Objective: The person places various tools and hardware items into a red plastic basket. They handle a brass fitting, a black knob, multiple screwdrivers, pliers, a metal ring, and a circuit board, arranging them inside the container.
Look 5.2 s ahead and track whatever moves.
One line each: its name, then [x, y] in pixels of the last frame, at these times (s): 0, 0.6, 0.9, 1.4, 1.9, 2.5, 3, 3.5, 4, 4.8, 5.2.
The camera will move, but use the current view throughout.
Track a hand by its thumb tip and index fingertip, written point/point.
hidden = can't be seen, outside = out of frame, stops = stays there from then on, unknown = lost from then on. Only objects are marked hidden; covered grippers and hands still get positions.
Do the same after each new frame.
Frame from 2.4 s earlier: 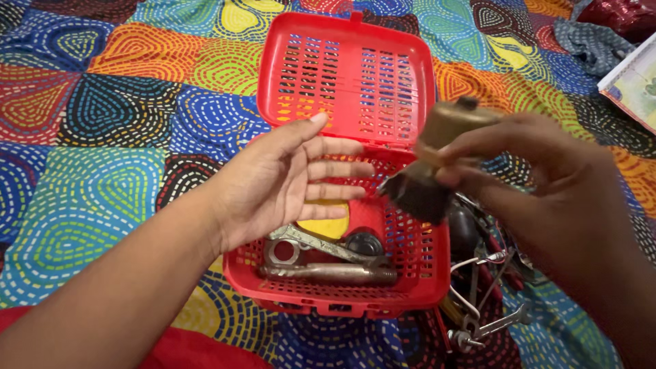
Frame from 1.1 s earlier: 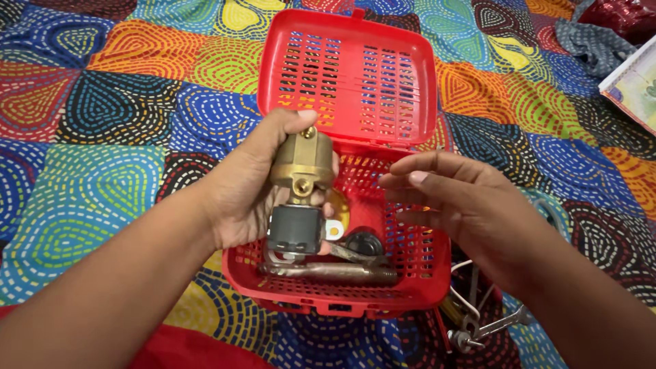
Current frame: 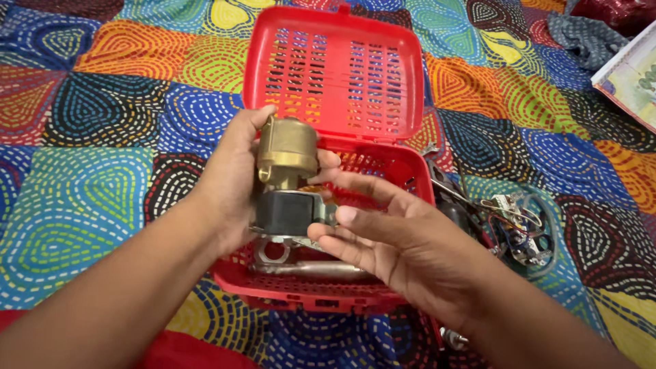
brass valve fitting with black coil: [287, 179] [288, 204] [287, 209] [297, 235] stops
black oval knob: [456, 222] [456, 222] [456, 222] [456, 222] [456, 222] [448, 212] [449, 214] [461, 193] [464, 164] [349, 195] [346, 193]
left hand: [267, 107]/[320, 143] [263, 131]/[306, 166] [274, 124]/[307, 170] [311, 184]/[302, 201] [305, 159]/[313, 174] [307, 154]/[318, 170] [309, 155]/[319, 171] [310, 154]/[319, 172] [310, 155]/[319, 171] [335, 173]/[339, 164] [336, 174]/[338, 165]
right hand: [344, 211]/[327, 184] [369, 205]/[348, 199] [392, 185]/[376, 187] [389, 190]/[379, 197] [459, 148]/[459, 183] [432, 226]/[440, 193] [431, 229]/[465, 203] [465, 174]/[452, 190] [440, 158]/[443, 164] [375, 197]/[362, 191] [362, 197]/[357, 192]

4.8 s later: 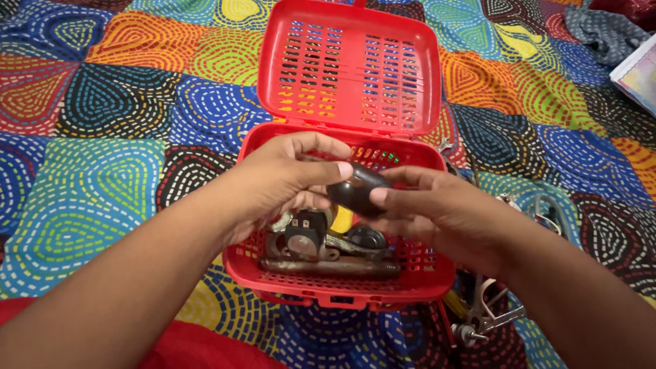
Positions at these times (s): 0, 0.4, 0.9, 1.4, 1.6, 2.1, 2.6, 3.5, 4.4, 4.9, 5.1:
black oval knob: [359, 190] [356, 188] [353, 189] [354, 192] [353, 192] [347, 191] [346, 200] stops
left hand: [344, 167]/[348, 158] [346, 168]/[347, 159] [345, 165]/[346, 162] [345, 167]/[348, 166] [345, 166]/[347, 166] [336, 170]/[341, 162] [344, 180]/[345, 174] [317, 135]/[329, 147] [308, 122]/[326, 141] stops
right hand: [384, 192]/[370, 186] [371, 192]/[366, 187] [374, 189]/[360, 194] [379, 191]/[365, 194] [374, 191]/[363, 198] [367, 200]/[357, 182] [356, 210]/[353, 188] [385, 193]/[380, 213] [442, 197]/[444, 186] [425, 230]/[415, 219] [426, 234]/[414, 222]

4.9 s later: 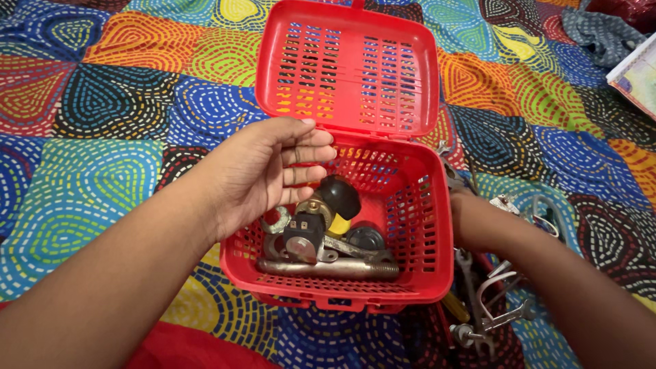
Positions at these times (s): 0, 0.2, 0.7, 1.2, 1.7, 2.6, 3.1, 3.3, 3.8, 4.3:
green-handled screwdriver: hidden hidden hidden hidden [461, 143] [466, 104] [391, 176] [367, 188] [353, 196] [328, 193]
left hand: [306, 123]/[325, 142] [307, 123]/[326, 141] [307, 123]/[327, 142] [306, 123]/[327, 142] [308, 123]/[327, 142] [308, 121]/[330, 143] [325, 140]/[338, 148] [316, 138]/[329, 139] [299, 158]/[321, 147] [317, 156]/[321, 164]
right hand: [425, 231]/[415, 220] [425, 235]/[413, 223] [424, 227]/[425, 213] [457, 178]/[454, 181] [472, 154]/[467, 165] [473, 109]/[482, 164] [405, 195]/[399, 175] [409, 221]/[379, 176] [423, 202]/[374, 187] [396, 194]/[347, 194]

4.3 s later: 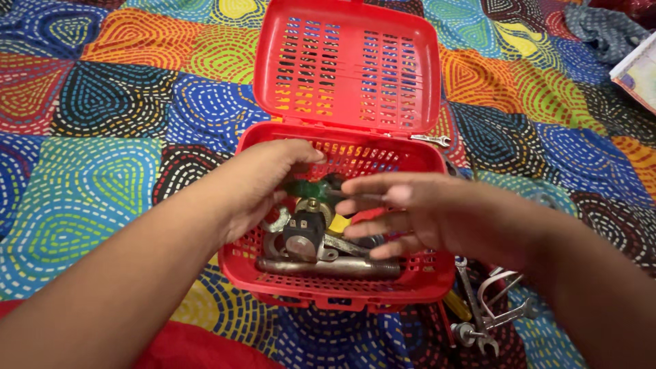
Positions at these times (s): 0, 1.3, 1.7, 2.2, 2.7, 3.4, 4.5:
translucent yellow screwdriver: hidden hidden hidden hidden hidden [527, 178] [348, 178]
left hand: [318, 155]/[321, 163] [319, 155]/[318, 163] [317, 152]/[323, 161] [313, 151]/[324, 162] [317, 152]/[327, 162] [317, 150]/[328, 164] [343, 167]/[349, 197]
right hand: [396, 192]/[348, 193] [401, 182]/[396, 186] [458, 182]/[456, 191] [414, 266]/[412, 239] [427, 254]/[424, 243] [507, 97]/[494, 126] [422, 149]/[400, 162]

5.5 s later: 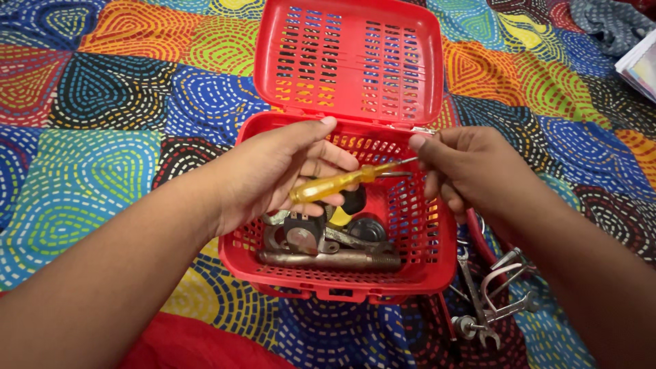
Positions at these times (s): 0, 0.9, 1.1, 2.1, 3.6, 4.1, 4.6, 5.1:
translucent yellow screwdriver: [354, 177] [331, 212] stops
small orange and black screwdriver: hidden hidden hidden hidden [395, 134] [374, 164] [372, 169] [359, 225]
left hand: [330, 120]/[352, 170] [305, 99]/[335, 134] [304, 98]/[333, 132] [306, 99]/[332, 131] [324, 118]/[341, 148] [310, 106]/[331, 143] [309, 106]/[329, 147] [315, 106]/[335, 143]
right hand: [417, 141]/[422, 171] [475, 109]/[469, 140] [451, 167]/[444, 176] [447, 201]/[453, 193] [440, 135]/[435, 127] [415, 183]/[405, 172] [411, 189]/[401, 172] [423, 162]/[415, 159]

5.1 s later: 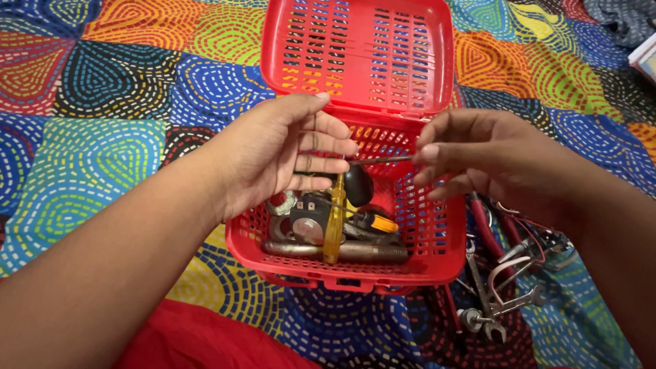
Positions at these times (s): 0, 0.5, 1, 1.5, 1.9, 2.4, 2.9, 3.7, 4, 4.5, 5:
metal rod tool with yellow grip: hidden hidden hidden hidden hidden hidden hidden hidden hidden [482, 164] [413, 157]
left hand: [322, 95]/[342, 134] [323, 95]/[343, 128] [315, 87]/[339, 125] [315, 87]/[339, 125] [318, 89]/[340, 125] [319, 90]/[341, 124] [320, 91]/[340, 126] [320, 92]/[340, 125] [320, 90]/[342, 124] [320, 89]/[342, 124] [349, 123]/[370, 166]
right hand: [432, 154]/[423, 151] [468, 96]/[468, 136] [431, 179]/[422, 162] [415, 221]/[403, 206] [426, 215]/[413, 206] [422, 234]/[407, 218] [428, 185]/[413, 200] [437, 188]/[441, 174] [443, 164]/[436, 171] [469, 112]/[443, 110] [445, 113]/[448, 88]

